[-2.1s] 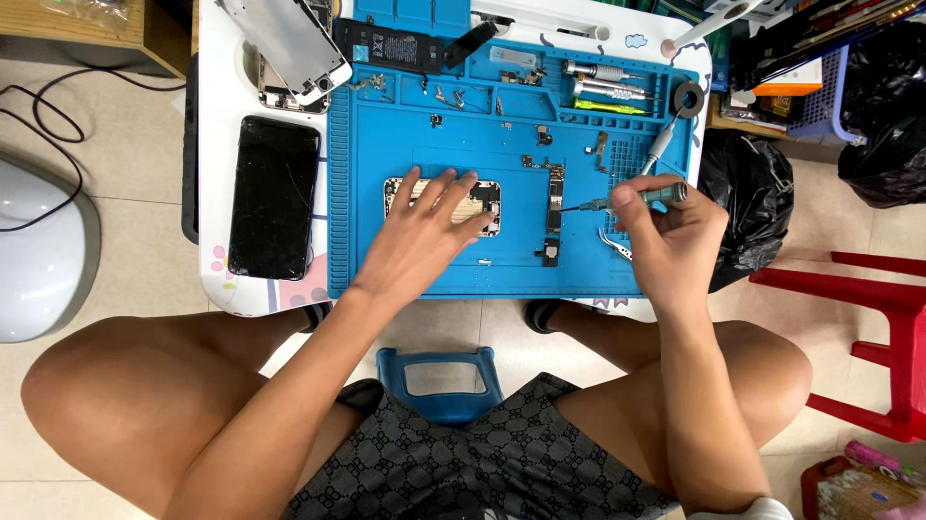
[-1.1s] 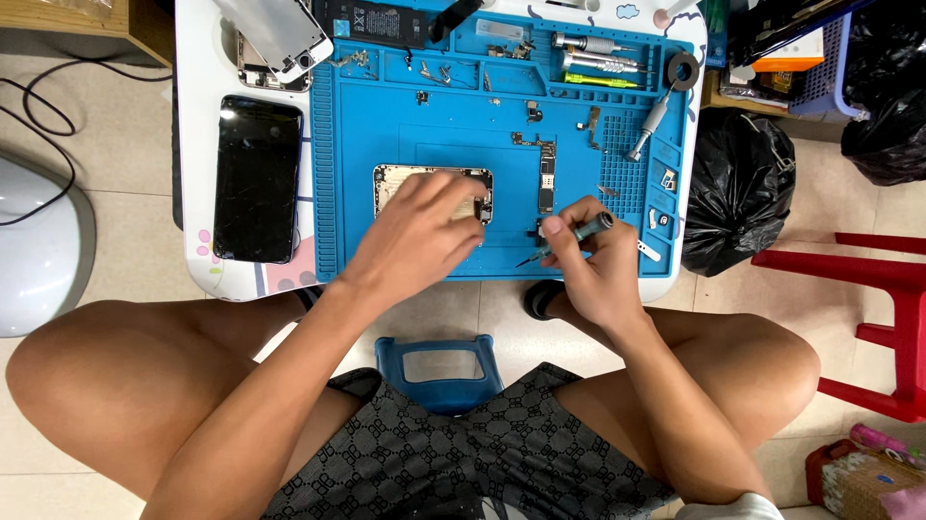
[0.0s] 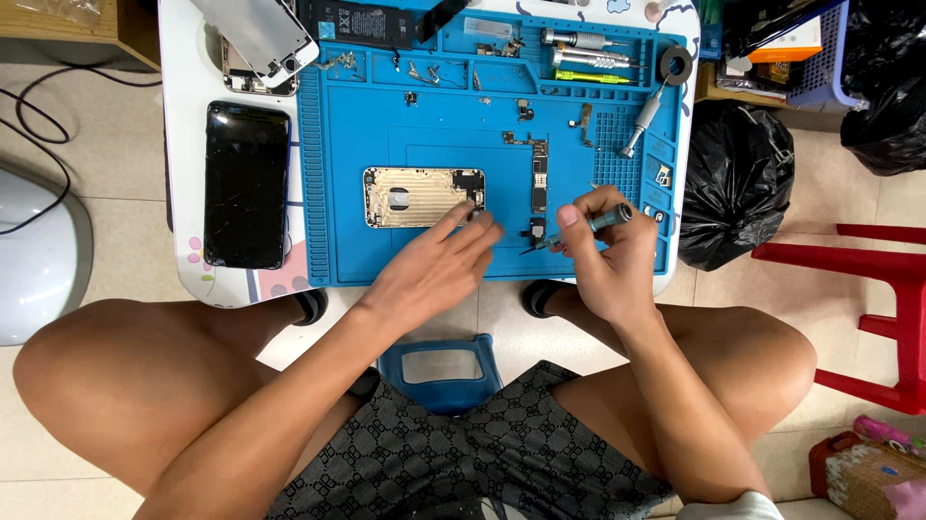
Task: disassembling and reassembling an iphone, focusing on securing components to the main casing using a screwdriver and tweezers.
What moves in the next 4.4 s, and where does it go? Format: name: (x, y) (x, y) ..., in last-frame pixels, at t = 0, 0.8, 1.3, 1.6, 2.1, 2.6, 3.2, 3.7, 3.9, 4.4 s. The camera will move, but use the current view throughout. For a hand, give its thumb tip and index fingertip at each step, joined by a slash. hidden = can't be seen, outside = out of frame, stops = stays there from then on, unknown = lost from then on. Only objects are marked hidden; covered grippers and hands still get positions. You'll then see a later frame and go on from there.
teal precision screwdriver: (582, 231) (561, 246) (554, 240) (557, 239) (557, 237) (575, 209) (545, 182) (531, 191) stops
left hand: (468, 258)/(480, 249) (461, 207)/(479, 212) (465, 209)/(480, 212) (466, 210)/(481, 213) (469, 211)/(480, 212) (476, 208)/(488, 204) (477, 225)/(471, 198) stops
right hand: (565, 209)/(564, 228) (521, 232)/(530, 230) (516, 227)/(525, 228) (518, 228)/(527, 226) (516, 226)/(528, 225) (552, 193)/(547, 202) (520, 175)/(516, 179) (510, 185)/(502, 182) stops

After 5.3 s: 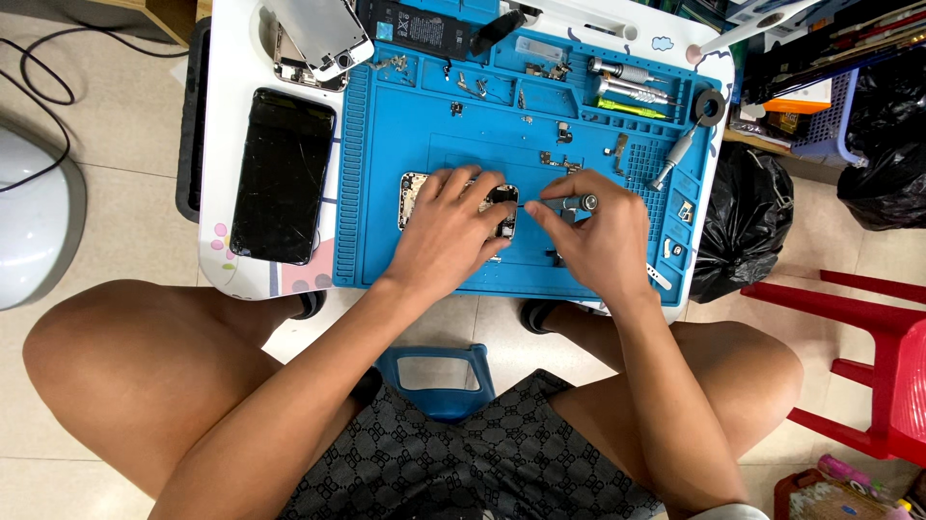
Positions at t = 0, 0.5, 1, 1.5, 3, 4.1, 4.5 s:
teal precision screwdriver: (561, 204) (554, 189) (553, 199) (545, 203) (543, 207) (573, 216) (615, 220)
left hand: (503, 240)/(506, 217) (501, 241)/(507, 212) (504, 241)/(505, 209) (502, 241)/(506, 210) (501, 242)/(504, 211) (496, 243)/(507, 211) (486, 236)/(486, 231)
right hand: (537, 204)/(547, 195) (526, 198)/(553, 170) (535, 193)/(535, 186) (540, 205)/(556, 201) (538, 211)/(540, 191) (559, 215)/(563, 200) (600, 218)/(611, 207)

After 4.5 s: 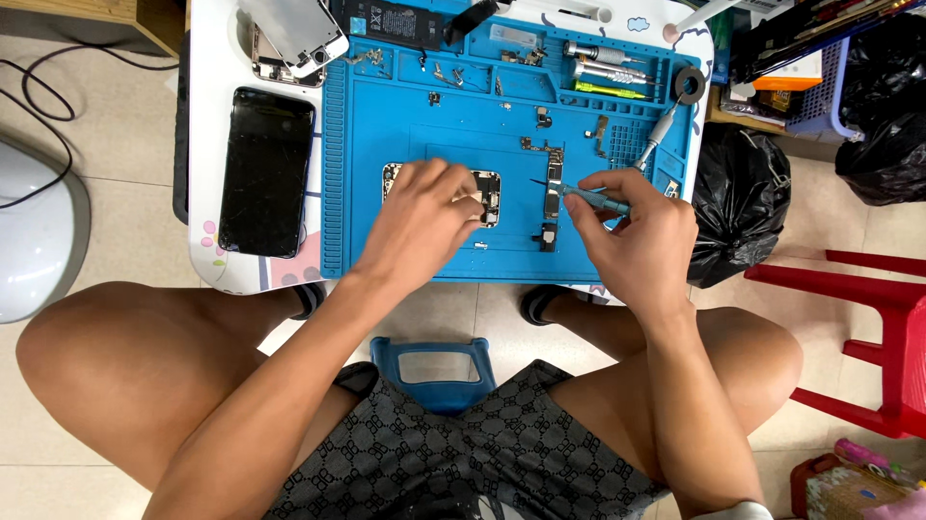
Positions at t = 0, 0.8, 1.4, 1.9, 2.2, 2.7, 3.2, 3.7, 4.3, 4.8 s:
teal precision screwdriver: (593, 198) (604, 201) (613, 193) (621, 189) (595, 206) (571, 220) (571, 222) (575, 219) (570, 213) (570, 210)
left hand: (470, 223)/(469, 218) (467, 253)/(465, 262) (464, 258)/(475, 255) (498, 217)/(508, 225) (488, 189)/(507, 192) (484, 198)/(498, 206) (483, 199)/(493, 204) (488, 198)/(495, 201) (486, 196)/(493, 197) (488, 195)/(493, 187)
right hand: (578, 197)/(588, 186) (584, 193)/(592, 183) (594, 185)/(599, 175) (590, 180)/(598, 171) (580, 211)/(587, 197) (559, 224)/(569, 210) (563, 225)/(572, 211) (561, 218)/(569, 204) (572, 203)/(562, 209) (559, 209)/(568, 193)

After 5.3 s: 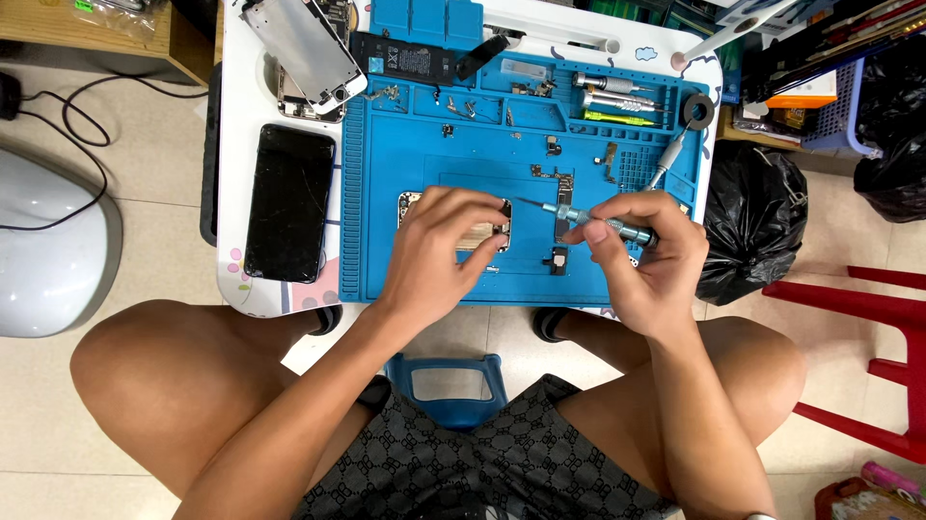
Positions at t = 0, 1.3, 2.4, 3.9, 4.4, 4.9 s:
teal precision screwdriver: (590, 221) (555, 234) (543, 235) (525, 232) (521, 234) (514, 235)
left hand: (501, 235)/(506, 220) (494, 252)/(497, 233) stops
right hand: (588, 218)/(595, 215) (553, 227)/(545, 230) (533, 228)/(530, 229) (529, 235)/(529, 222) (526, 237)/(542, 229) (519, 233)/(529, 225)

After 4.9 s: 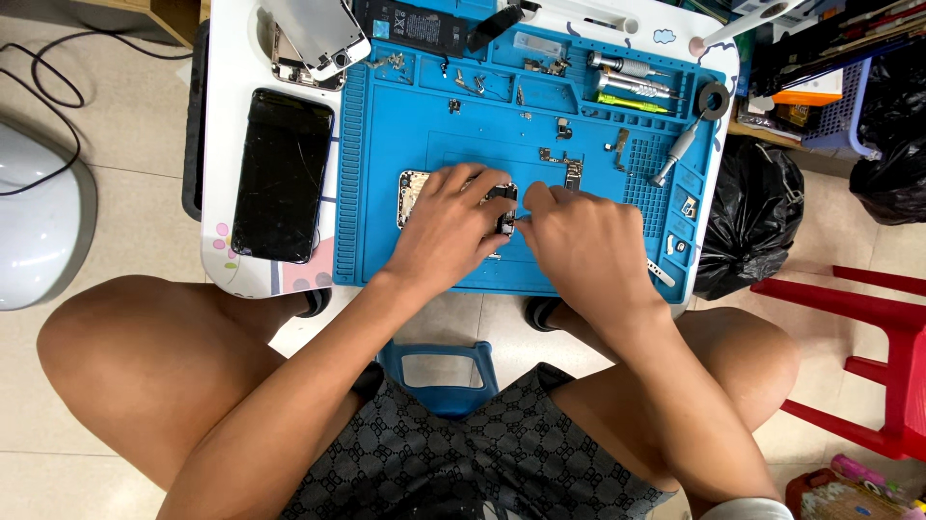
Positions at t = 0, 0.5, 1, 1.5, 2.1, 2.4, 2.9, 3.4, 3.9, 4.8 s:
teal precision screwdriver: (525, 218) (526, 222) (526, 221) (527, 219) (538, 221) (545, 221) (620, 206) (623, 212) (639, 220) (639, 221)
left hand: (499, 238)/(505, 211) (498, 240)/(508, 205) (500, 238)/(507, 206) (499, 239)/(506, 207) (498, 238)/(506, 210) (497, 236)/(508, 207) (499, 239)/(508, 218) (504, 239)/(509, 230) (486, 278)/(495, 271) (481, 272)/(504, 263)
right hand: (531, 217)/(541, 209) (528, 217)/(539, 211) (537, 220)/(546, 218) (530, 223)/(537, 211) (535, 220)/(547, 216) (541, 216)/(550, 212) (604, 196)/(609, 184) (610, 203)/(615, 192) (621, 211)/(630, 197) (618, 204)/(623, 190)

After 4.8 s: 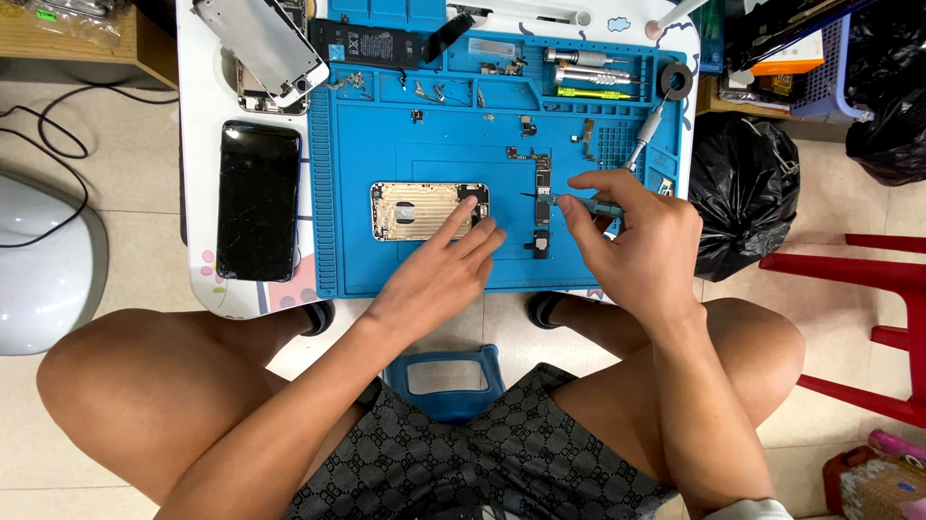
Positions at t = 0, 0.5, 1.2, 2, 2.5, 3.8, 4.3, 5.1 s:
teal precision screwdriver: (595, 207) (608, 187) (584, 198) (590, 233) (587, 231) (584, 229) (580, 235) (588, 235)
left hand: (458, 274)/(480, 262) (485, 214)/(492, 215) (483, 201)/(494, 203) (484, 203)/(491, 208) (486, 205)/(491, 210) (491, 205)/(497, 210) (493, 205)/(499, 210) (501, 212)/(510, 204)
right hand: (572, 192)/(575, 177) (582, 183)/(597, 174) (638, 187)/(576, 191) (552, 211)/(547, 222) (551, 203)/(547, 220) (542, 203)/(539, 217) (529, 211)/(533, 227) (548, 208)/(544, 225)

